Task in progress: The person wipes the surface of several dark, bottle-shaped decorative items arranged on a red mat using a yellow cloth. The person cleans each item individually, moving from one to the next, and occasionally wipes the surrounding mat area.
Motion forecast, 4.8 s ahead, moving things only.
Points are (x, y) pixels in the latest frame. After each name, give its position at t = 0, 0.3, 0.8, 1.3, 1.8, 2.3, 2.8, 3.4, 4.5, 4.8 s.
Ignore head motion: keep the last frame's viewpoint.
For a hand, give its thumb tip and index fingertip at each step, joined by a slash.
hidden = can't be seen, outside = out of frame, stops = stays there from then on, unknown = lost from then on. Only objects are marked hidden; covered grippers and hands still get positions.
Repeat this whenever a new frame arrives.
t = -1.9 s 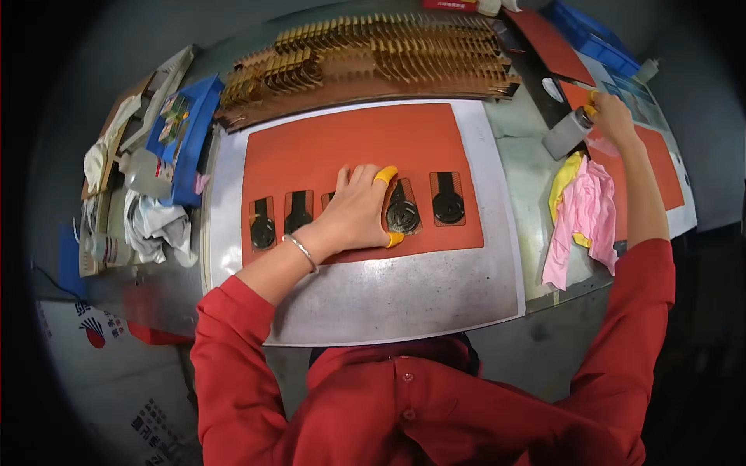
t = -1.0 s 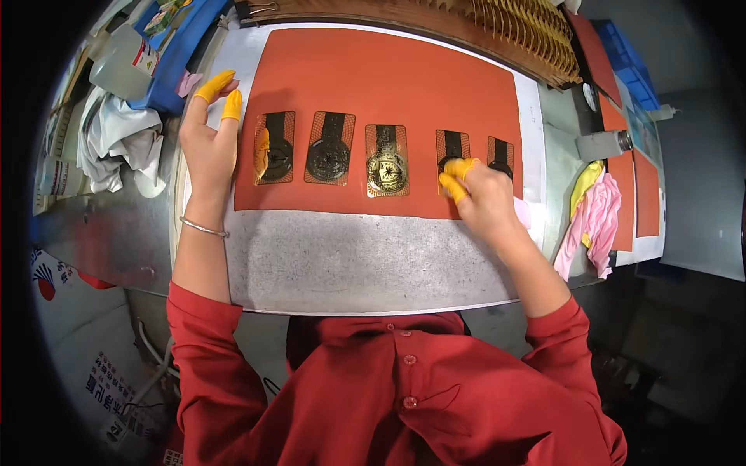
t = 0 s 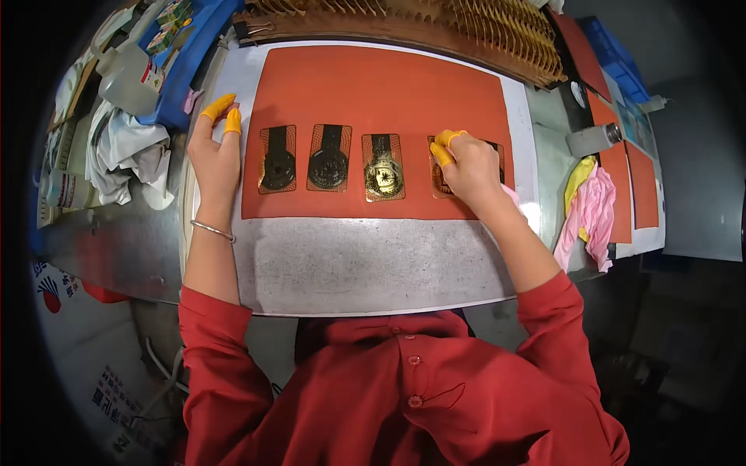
small pink wiping cloth: (509, 195) (512, 191) (515, 200) (517, 204) (514, 200) (516, 183) (518, 183) (523, 198) (525, 190) (522, 190)
right hand: (437, 148)/(443, 147) (436, 149)/(443, 147) (443, 187)/(442, 179) (450, 187)/(447, 181) (444, 176)/(445, 170) (443, 162)/(444, 158) (445, 168)/(445, 161) (454, 179)/(452, 171) (450, 158)/(454, 155) (454, 158)/(454, 152)

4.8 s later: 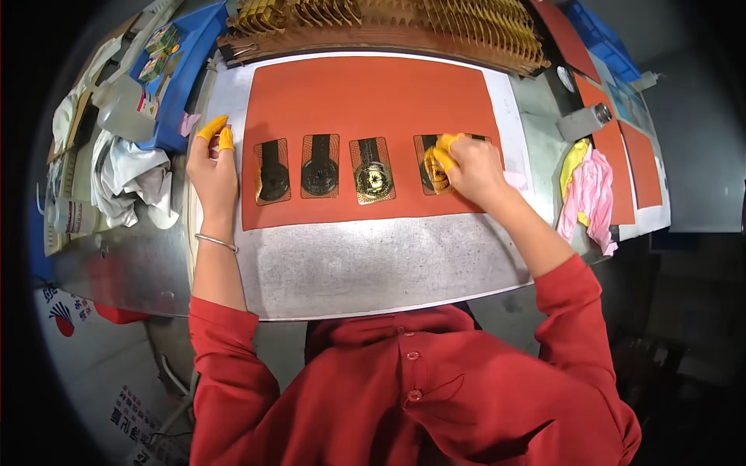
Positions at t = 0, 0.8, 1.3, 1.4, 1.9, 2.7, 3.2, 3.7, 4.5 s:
small pink wiping cloth: (514, 181) (515, 184) (510, 159) (509, 163) (509, 165) (512, 164) (508, 163) (510, 171) (517, 179)
right hand: (443, 156)/(443, 150) (448, 173)/(448, 168) (434, 143)/(433, 136) (435, 148)/(435, 142) (441, 146)/(437, 140) (439, 138)/(443, 135) (435, 141)/(437, 137) (439, 157)/(438, 152) (449, 154)/(449, 153)

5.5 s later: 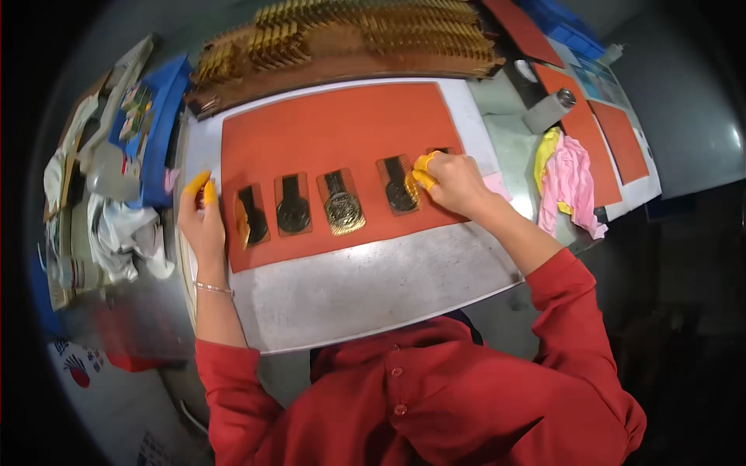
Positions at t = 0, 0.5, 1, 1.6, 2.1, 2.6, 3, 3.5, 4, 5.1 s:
small pink wiping cloth: (495, 185) hidden hidden (479, 175) (487, 179) (479, 181) (478, 181) (477, 182) (476, 182) hidden
right hand: (424, 179)/(423, 174) (571, 92)/(573, 87) (547, 97)/(551, 93) (415, 192)/(414, 186) (422, 185)/(420, 178) (419, 196)/(417, 189) (397, 177)/(397, 170) (397, 196)/(394, 191) (437, 228)/(435, 223) (426, 187)/(426, 184)

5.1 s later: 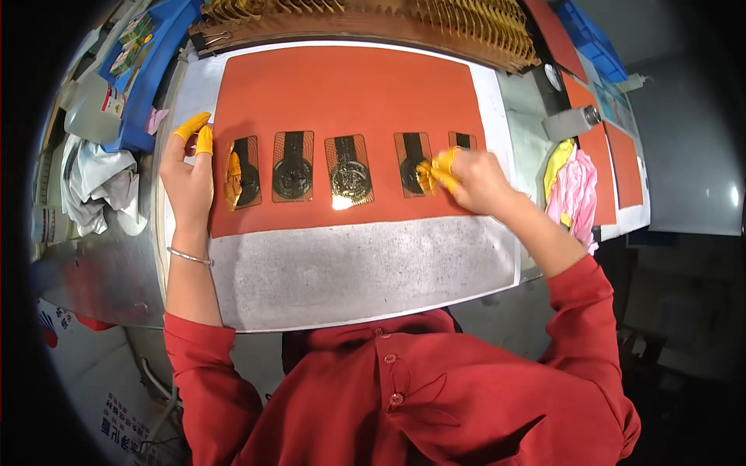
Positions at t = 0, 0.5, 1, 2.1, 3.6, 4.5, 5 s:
small pink wiping cloth: hidden hidden (488, 184) (485, 190) (463, 257) (608, 180) (584, 133)
gold plate with dark bottle-shaped design: (463, 143) (463, 143) (463, 143) (463, 143) (463, 143) (463, 143) (483, 170)
left hand: (204, 134)/(203, 117) (203, 135)/(202, 119) (203, 138)/(203, 120) (206, 133)/(206, 116) (257, 147)/(244, 127) (403, 198)/(413, 123) (452, 194)/(456, 135)
right hand: (442, 172)/(442, 169) (449, 177)/(450, 169) (405, 126)/(408, 123) (403, 139)/(404, 137) (442, 245)/(443, 244) (603, 123)/(606, 120) (592, 109)/(591, 103)

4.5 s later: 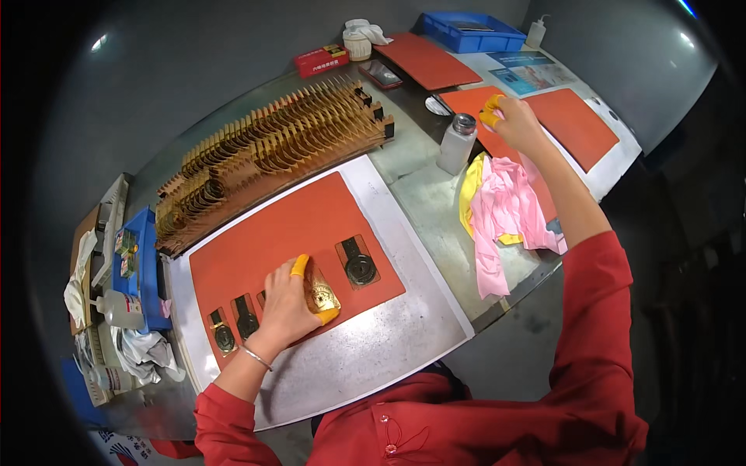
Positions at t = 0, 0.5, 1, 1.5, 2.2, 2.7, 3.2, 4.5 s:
small pink wiping cloth: (529, 167) (483, 140) (418, 223) (425, 261) (421, 267) (421, 263) (421, 259) (430, 258)
left hand: (331, 311)/(306, 256) (369, 289)/(347, 241) (280, 291)/(245, 261) (185, 317)/(193, 316) (196, 318)/(204, 318) (198, 320)/(203, 318) (180, 324)/(187, 323) (192, 315)/(199, 315)
right hand: (484, 119)/(487, 113) (473, 112)/(469, 107) (400, 227)/(406, 215) (360, 255)/(367, 252) (363, 274)/(365, 270) (360, 256)/(362, 250) (371, 274)/(366, 271) (375, 282)/(372, 280)

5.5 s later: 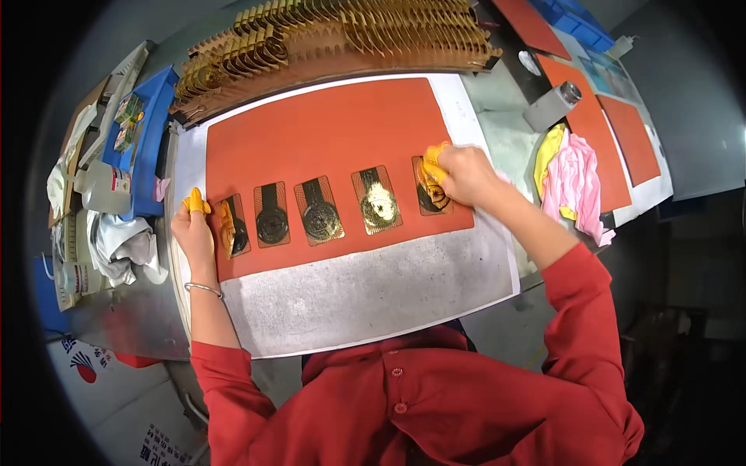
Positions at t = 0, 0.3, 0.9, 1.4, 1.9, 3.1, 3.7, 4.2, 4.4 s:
small pink wiping cloth: (504, 179) (505, 183) (510, 200) (510, 191) (510, 182) (519, 188) (520, 191) (509, 202) (506, 186)
right hand: (433, 169)/(436, 166) (433, 184)/(433, 180) (439, 204)/(438, 199) (445, 204)/(444, 200) (440, 176)/(439, 171) (446, 184)/(444, 178) (453, 189)/(450, 182) (438, 207)/(435, 203) (445, 205)/(440, 202)

